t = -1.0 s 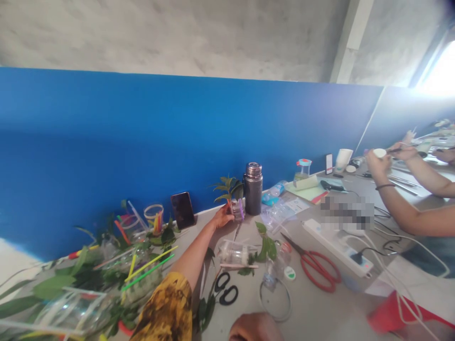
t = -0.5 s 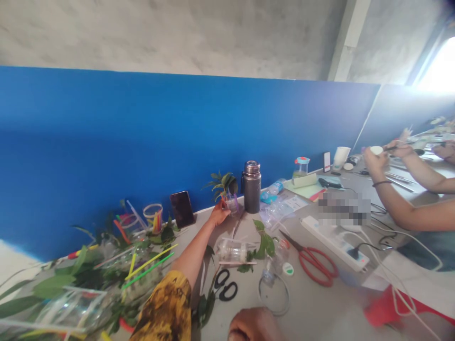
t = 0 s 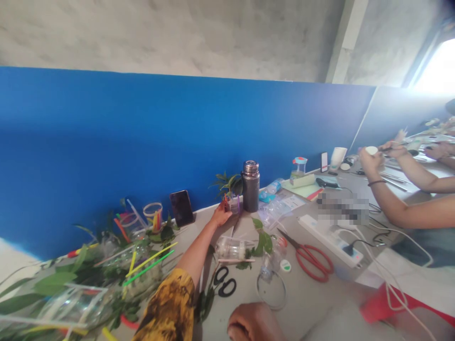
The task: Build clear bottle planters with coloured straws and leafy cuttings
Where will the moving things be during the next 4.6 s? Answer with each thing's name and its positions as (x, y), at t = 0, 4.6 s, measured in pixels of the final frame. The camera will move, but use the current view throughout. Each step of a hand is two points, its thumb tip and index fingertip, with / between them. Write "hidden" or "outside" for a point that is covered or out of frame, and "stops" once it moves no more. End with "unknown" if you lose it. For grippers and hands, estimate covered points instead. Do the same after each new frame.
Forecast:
red-handled scissors: (308, 257) (217, 222)
right hand: (235, 331)/(226, 337) (232, 203)/(235, 206)

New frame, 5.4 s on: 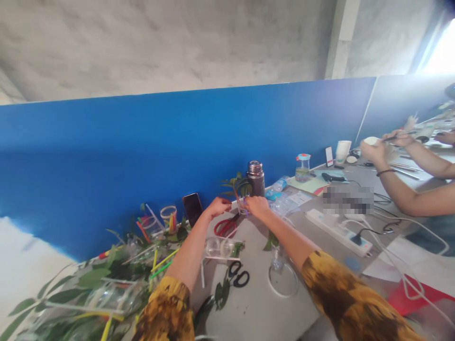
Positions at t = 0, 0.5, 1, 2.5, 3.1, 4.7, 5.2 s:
small clear planter with leafy cutting: (243, 204) (242, 206) (234, 214) stops
clear bottle section with white tape bands: (220, 248) (220, 248) (227, 246) (211, 242) (220, 247) hidden hidden
short white straw: (223, 259) (223, 259) (232, 254) (232, 243) (231, 239) hidden outside
left hand: (231, 208)/(232, 208) (212, 216)/(214, 213) (220, 258)/(222, 240) (219, 246)/(212, 237) (228, 257)/(221, 237) unknown
right hand: (244, 207)/(246, 203) (247, 218)/(246, 218) (243, 233)/(239, 236) (229, 247)/(232, 248) (227, 251)/(230, 250) outside outside

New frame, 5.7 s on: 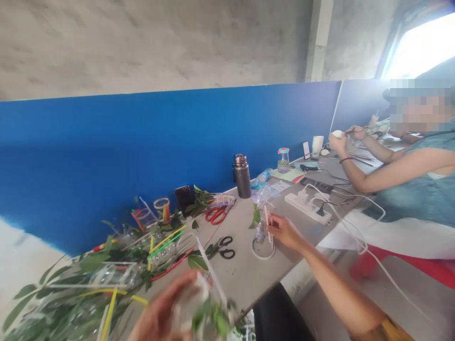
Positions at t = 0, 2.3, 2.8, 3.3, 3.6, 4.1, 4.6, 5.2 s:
clear bottle section with white tape bands: (201, 308) (201, 214) (201, 221) (201, 213) (194, 210) (167, 214) (166, 213) (144, 214)
broad green leaf cutting: (197, 262) (197, 262) (197, 262) (197, 262) (197, 262) (197, 262) (194, 273) hidden
left hand: (192, 310)/(194, 260) (196, 217)/(196, 197) (191, 218)/(193, 202) (186, 220)/(177, 207) (199, 226)/(194, 218) (173, 227)/(168, 221) (161, 227)/(165, 220) (131, 230)/(149, 221)

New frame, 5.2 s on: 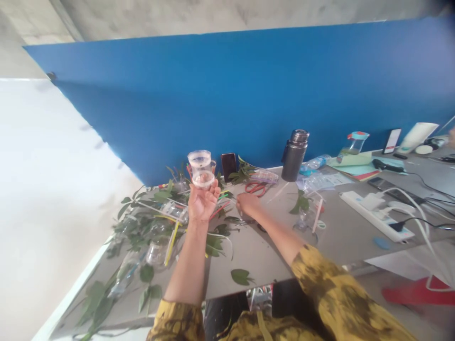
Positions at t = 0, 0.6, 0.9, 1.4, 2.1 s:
clear bottle section with white tape bands: (201, 169) (201, 155) (209, 149) (219, 160) (227, 172)
red-handled scissors: (257, 189) (257, 189) (257, 189) (257, 189) (266, 182)
black-handled scissors: (263, 220) (263, 220) (263, 220) (281, 220) (279, 215)
long bent white straw: (227, 241) (226, 251) (232, 316) hidden hidden
left hand: (191, 179)/(204, 176) (186, 165)/(203, 163) (193, 159)/(210, 157) (207, 169)/(217, 168) (218, 178)/(225, 177)

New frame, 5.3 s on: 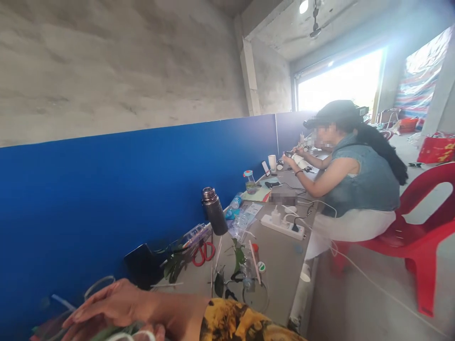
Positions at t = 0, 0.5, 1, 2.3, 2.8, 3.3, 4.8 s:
clear bottle section with white tape bands: hidden hidden (141, 300) (144, 299) (144, 301) (141, 303) (136, 289)
right hand: (59, 320)/(68, 326) (155, 283)/(160, 288) (155, 317)/(159, 297) (176, 312)/(177, 318) (175, 328)/(179, 333) (172, 338)/(172, 338) outside

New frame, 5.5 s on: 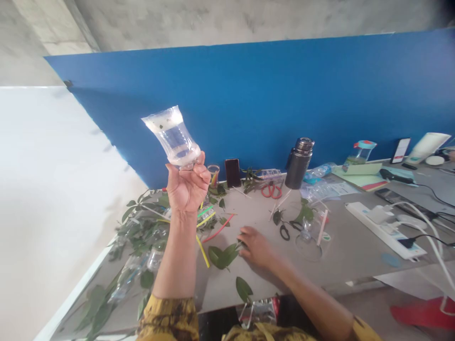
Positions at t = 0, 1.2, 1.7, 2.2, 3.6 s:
clear bottle section with white tape bands: (173, 138) (200, 138) (208, 147) (238, 190) (241, 196)
thin white tape roll: (309, 247) (309, 247) (309, 247) (309, 247) (254, 210)
left hand: (163, 155)/(190, 151) (190, 153)/(198, 153) (198, 157)/(207, 158) (233, 199)/(238, 197) (233, 205)/(241, 202)
right hand: (240, 253)/(236, 243) (202, 216)/(201, 207) (227, 214)/(227, 221) (273, 253)/(271, 260) (260, 196)/(258, 205)

